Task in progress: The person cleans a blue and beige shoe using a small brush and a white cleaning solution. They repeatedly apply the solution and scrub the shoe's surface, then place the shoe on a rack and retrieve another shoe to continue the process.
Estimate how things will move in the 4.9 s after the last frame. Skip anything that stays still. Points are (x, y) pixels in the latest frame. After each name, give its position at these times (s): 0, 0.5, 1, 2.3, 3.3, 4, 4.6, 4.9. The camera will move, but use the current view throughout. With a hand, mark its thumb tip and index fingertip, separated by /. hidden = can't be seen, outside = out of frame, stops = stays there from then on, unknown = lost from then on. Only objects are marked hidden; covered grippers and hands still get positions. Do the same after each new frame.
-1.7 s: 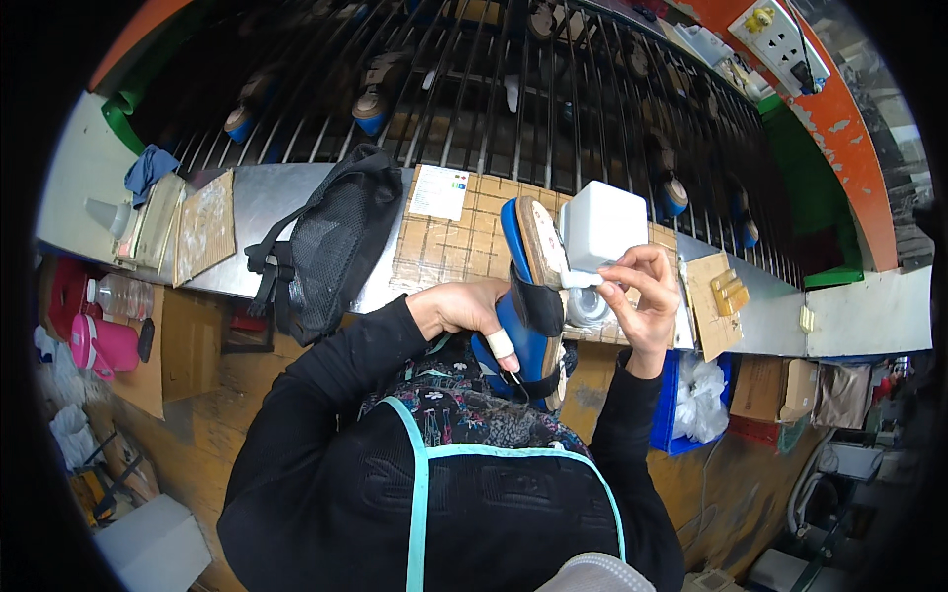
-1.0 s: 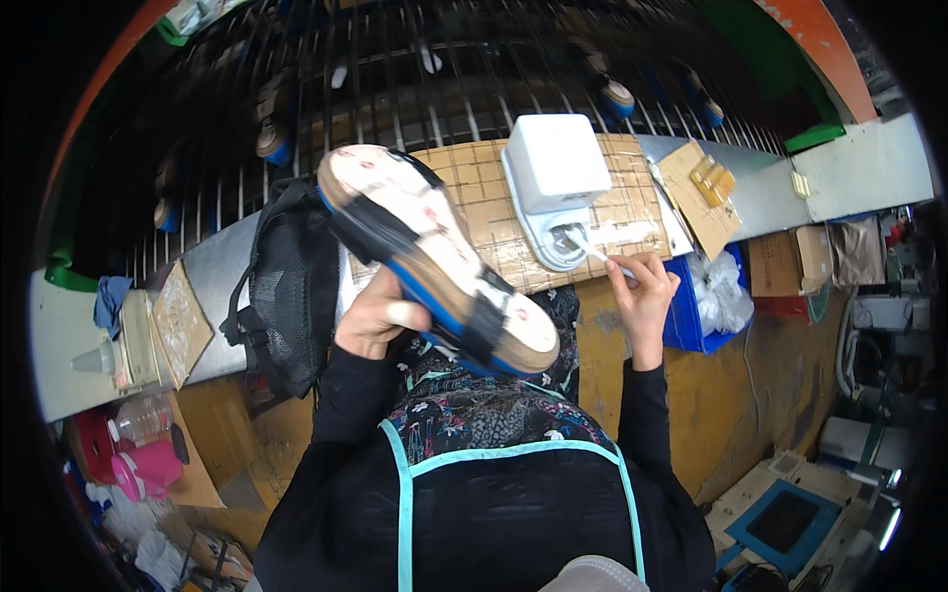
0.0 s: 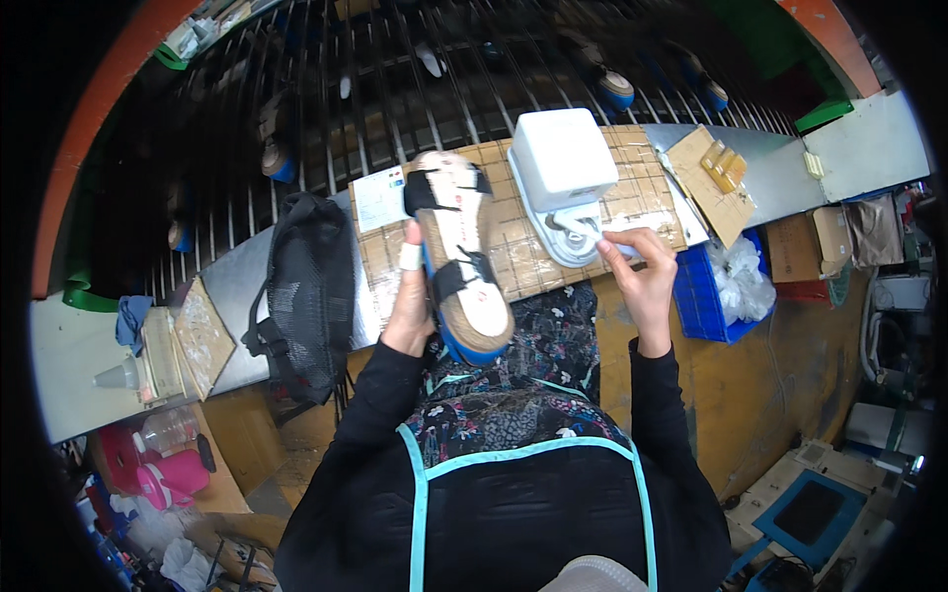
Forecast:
blue and beige sandal with black straps: (456, 259) (478, 260) (465, 259) (460, 264) (455, 241) (445, 251) (437, 257) (437, 255)
small white brush: (604, 240) (526, 230) (507, 202) (505, 240) (524, 270) (531, 288) (520, 276) (525, 288)
left hand: (405, 225)/(459, 220) (456, 270)/(475, 240) (446, 270)/(464, 239) (431, 248)/(462, 236) (427, 219)/(451, 209) (414, 229)/(434, 211) (414, 237)/(416, 212) (403, 221)/(427, 212)
right hand: (603, 246)/(606, 237) (542, 248)/(549, 225) (529, 218)/(534, 196) (523, 259)/(530, 242) (537, 283)/(542, 264) (542, 292)/(541, 278) (536, 288)/(538, 271) (536, 297)/(534, 276)

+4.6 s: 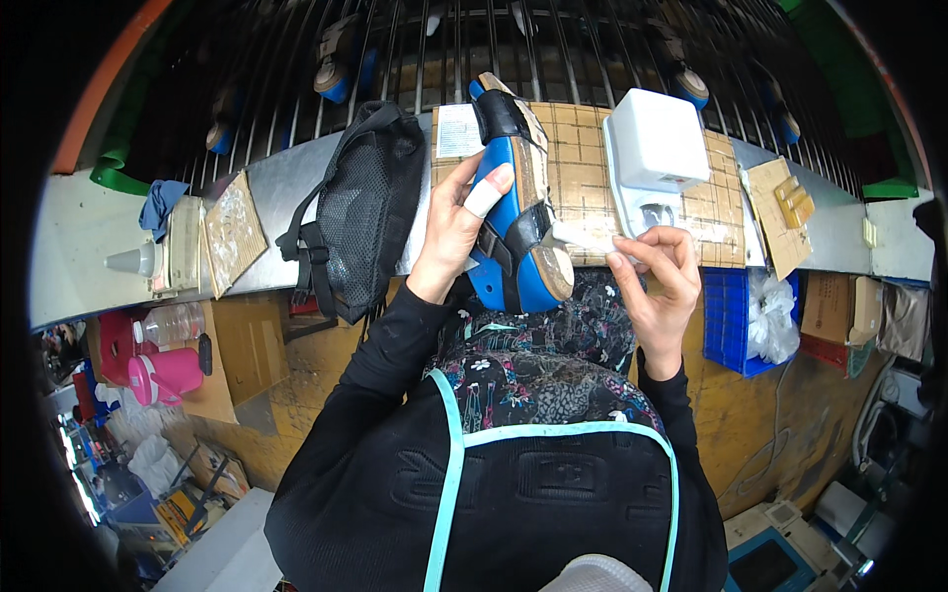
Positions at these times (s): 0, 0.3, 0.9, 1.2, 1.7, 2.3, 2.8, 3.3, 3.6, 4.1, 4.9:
blue and beige sandal with black straps: (517, 200) (515, 199) (526, 222) (523, 277) (517, 209) (538, 205) (532, 201) (515, 146) (494, 39) (468, 39) (468, 39)
small white brush: (597, 241) (600, 255) (590, 235) (559, 244) (564, 258) (596, 210) (625, 145) (779, 206) (795, 251) (716, 91) (714, 86)
left hand: (505, 171)/(503, 151) (496, 152)/(515, 153) (513, 165)/(556, 171) (503, 212)/(571, 256) (469, 154)/(526, 162) (514, 169)/(521, 156) (527, 185)/(505, 161) (465, 115)/(504, 114) (447, 47)/(484, 45) (433, 67)/(464, 80) (527, 69)/(558, 68)
right hand: (609, 258)/(617, 241) (607, 266)/(612, 245) (605, 238)/(603, 215) (579, 244)/(574, 221) (585, 270)/(592, 249) (613, 223)/(609, 214) (541, 199)/(595, 151) (709, 204)/(735, 182) (752, 234)/(767, 239) (694, 81)/(699, 101) (690, 89)/(703, 94)

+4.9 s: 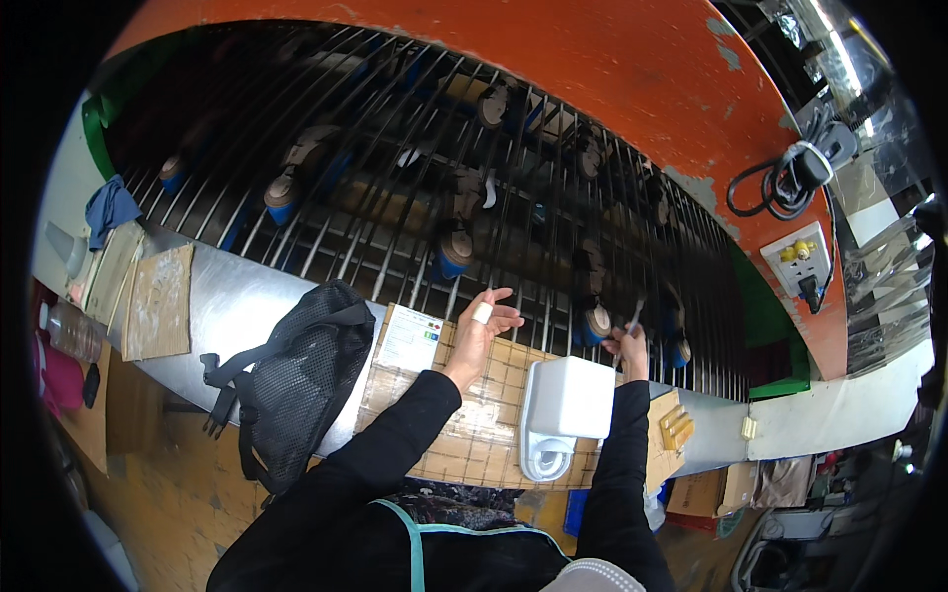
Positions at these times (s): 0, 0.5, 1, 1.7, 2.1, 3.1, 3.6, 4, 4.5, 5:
blue and beige sandal with black straps: (595, 315) (610, 288) (513, 360) (436, 409) (369, 438) (499, 485) (489, 493) (487, 494) (487, 492) (497, 493)
small white brush: (634, 318) (662, 278) (619, 352) (568, 473) (561, 466) (551, 495) (553, 459) (568, 457) (549, 469) (570, 458)
left hand: (484, 292)/(510, 293) (504, 293)/(531, 296) (504, 357)/(533, 333) (426, 491)/(422, 300) (407, 520)/(324, 379) (493, 458)/(500, 456) (482, 473)/(487, 479) (479, 470)/(489, 482) (483, 465)/(496, 475) (498, 471)/(500, 468)
right hand: (612, 319)/(621, 322) (632, 281)/(640, 282) (562, 404)/(603, 373) (574, 483)/(577, 483) (564, 471)/(569, 471) (551, 505)/(569, 494) (552, 475)/(569, 462) (568, 470)/(585, 461) (554, 481)/(567, 471) (572, 474)/(585, 463)

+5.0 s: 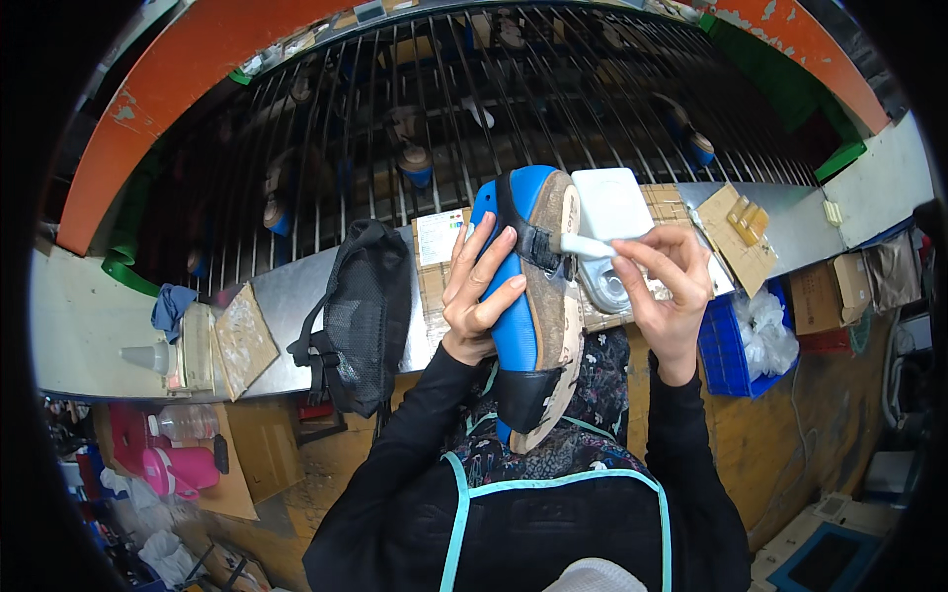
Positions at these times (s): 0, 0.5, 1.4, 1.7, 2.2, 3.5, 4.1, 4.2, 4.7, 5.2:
blue and beige sandal with black straps: (530, 303) (510, 283) (511, 299) (514, 294) (508, 289) (495, 267) (487, 267) (489, 267) (502, 268) (492, 263)
small white brush: (600, 249) (590, 302) (573, 282) (576, 276) (581, 299) (568, 314) (570, 316) (573, 319) (582, 333) (577, 335)
left hand: (543, 296)/(524, 278) (520, 269)/(499, 261) (516, 292)/(520, 287) (517, 285)/(520, 281) (511, 273)/(511, 271) (502, 251)/(476, 229) (490, 245)/(474, 222) (489, 244)/(476, 220) (502, 244)/(483, 210) (484, 245)/(465, 212)
right hand: (614, 267)/(616, 247) (597, 312)/(595, 297) (588, 303)/(592, 280) (590, 292)/(596, 270) (594, 310)/(595, 289) (579, 328)/(580, 310) (577, 327)/(583, 307) (580, 330)/(583, 311) (592, 334)/(596, 315) (584, 349)/(585, 330)

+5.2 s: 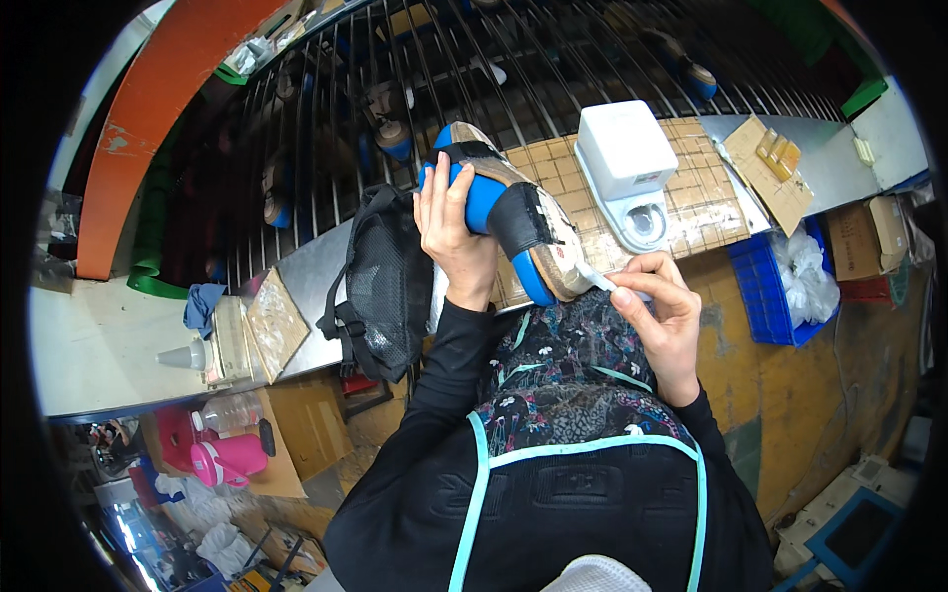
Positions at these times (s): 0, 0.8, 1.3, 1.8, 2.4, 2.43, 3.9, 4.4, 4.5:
blue and beige sandal with black straps: (507, 212) (499, 210) (503, 205) (512, 193) (561, 187) (563, 186) (591, 275) (525, 264) (510, 269)
small white brush: (601, 280) (606, 267) (607, 253) (621, 254) (628, 199) (630, 197) (623, 234) (668, 238) (673, 231)
left hand: (497, 195)/(471, 163) (481, 197)/(468, 161) (485, 198)/(478, 160) (489, 193)/(478, 150) (550, 201)/(527, 154) (556, 210)/(530, 157) (598, 351)/(616, 300) (501, 285)/(531, 232) (419, 272)/(490, 211)
right hand: (610, 295)/(610, 274) (611, 280)/(611, 259) (615, 267)/(618, 247) (618, 267)/(623, 245) (627, 214)/(629, 188) (626, 211)/(628, 186) (624, 236)/(621, 216) (675, 246)/(677, 240) (682, 242)/(685, 239)

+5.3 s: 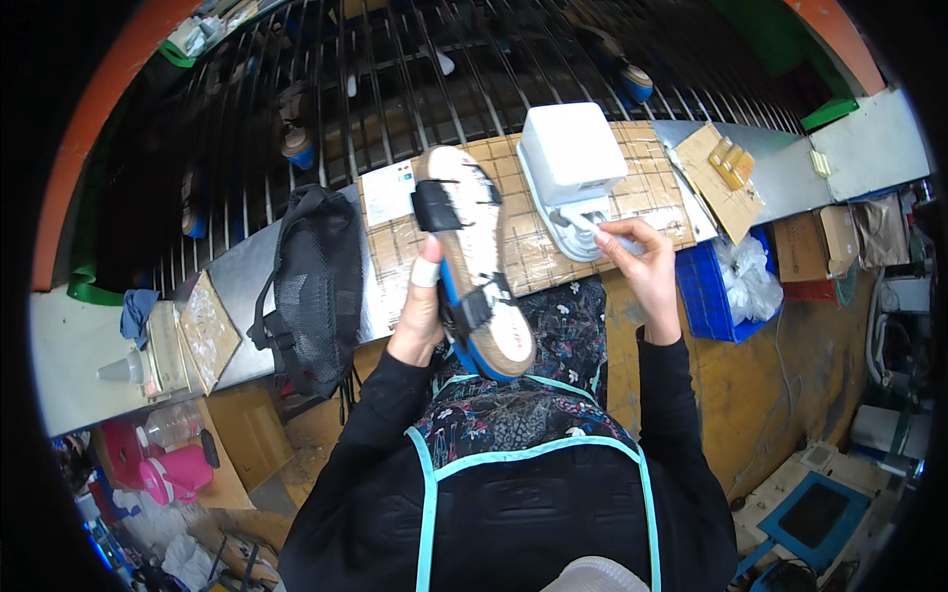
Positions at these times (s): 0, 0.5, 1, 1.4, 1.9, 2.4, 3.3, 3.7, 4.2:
blue and beige sandal with black straps: (471, 263) (472, 266) (459, 269) (466, 265) (462, 262) (458, 266) (455, 241) (457, 248) (430, 250)
small white brush: (595, 229) (518, 234) (501, 208) (516, 239) (515, 261) (505, 234) (531, 289) (521, 255) (525, 293)
left hand: (424, 239)/(472, 232) (463, 279)/(467, 233) (460, 285)/(457, 235) (438, 257)/(471, 230) (423, 239)/(465, 222) (437, 255)/(456, 235) (425, 214)/(456, 201) (420, 223)/(452, 203) (409, 230)/(417, 207)
right hand: (600, 235)/(601, 227) (532, 250)/(531, 226) (516, 221)/(515, 197) (533, 248)/(527, 225) (526, 271)/(524, 253) (521, 251)/(523, 231) (539, 299)/(540, 278) (532, 266)/(531, 249) (537, 303)/(536, 286)

